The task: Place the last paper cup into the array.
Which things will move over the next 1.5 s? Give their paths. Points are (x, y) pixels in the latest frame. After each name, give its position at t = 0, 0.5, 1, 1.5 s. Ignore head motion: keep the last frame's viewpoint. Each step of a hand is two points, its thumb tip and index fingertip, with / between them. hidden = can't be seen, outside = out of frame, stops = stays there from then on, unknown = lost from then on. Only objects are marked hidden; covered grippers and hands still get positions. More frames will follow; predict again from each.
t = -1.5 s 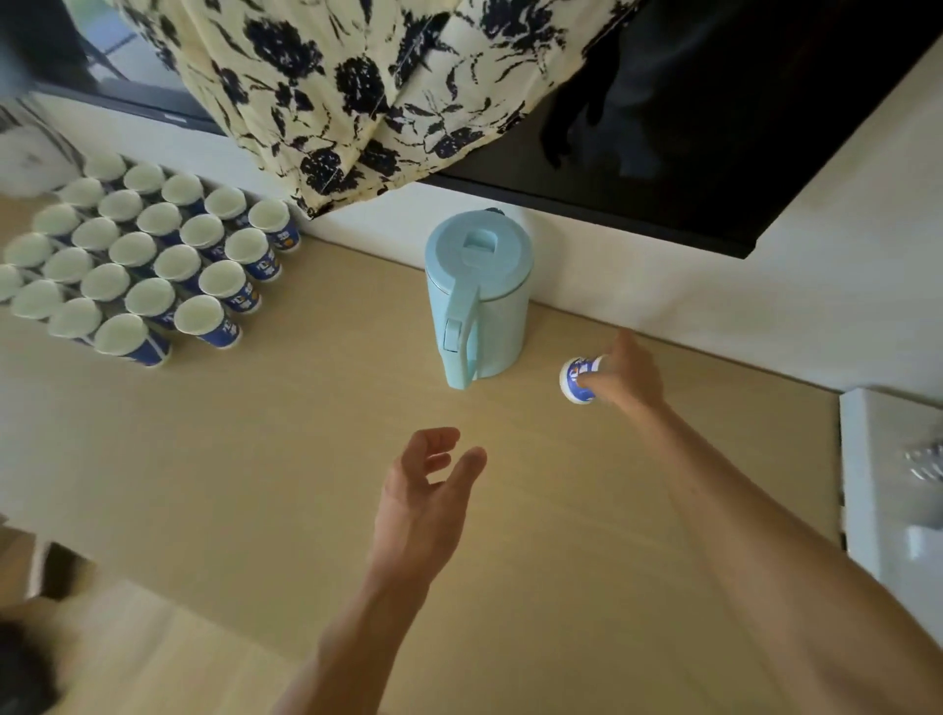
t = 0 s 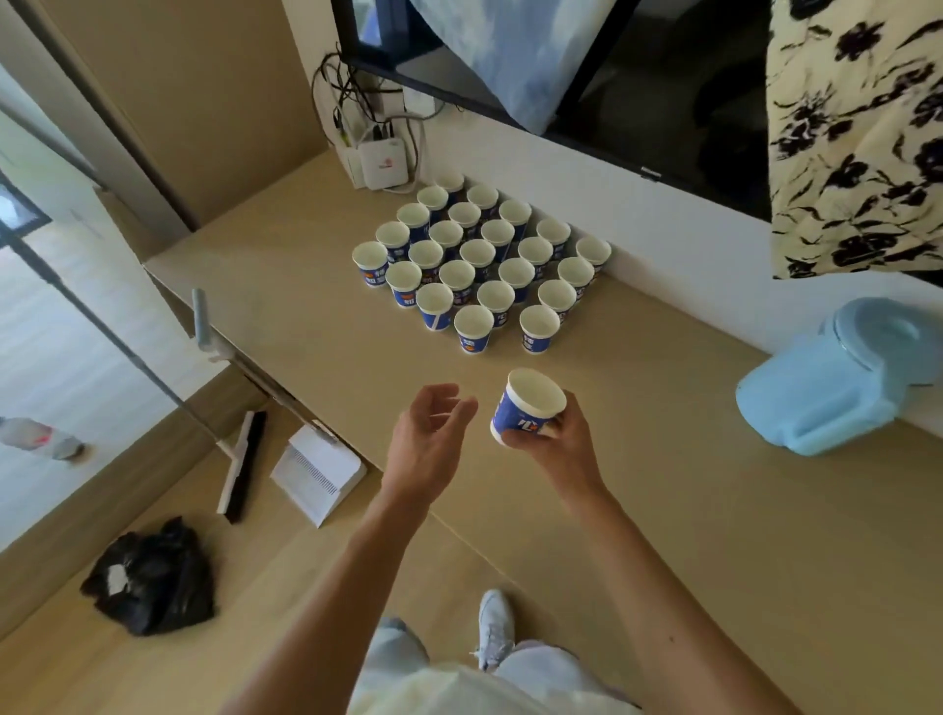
blue and white paper cup: (526, 407) (524, 366) stops
left hand: (469, 394)/(463, 386) (470, 358)/(469, 357) (448, 353)/(454, 353) (448, 352)/(453, 354)
right hand: (503, 437)/(531, 395) (503, 383)/(532, 360) (495, 373)/(524, 356) (498, 369)/(530, 358)

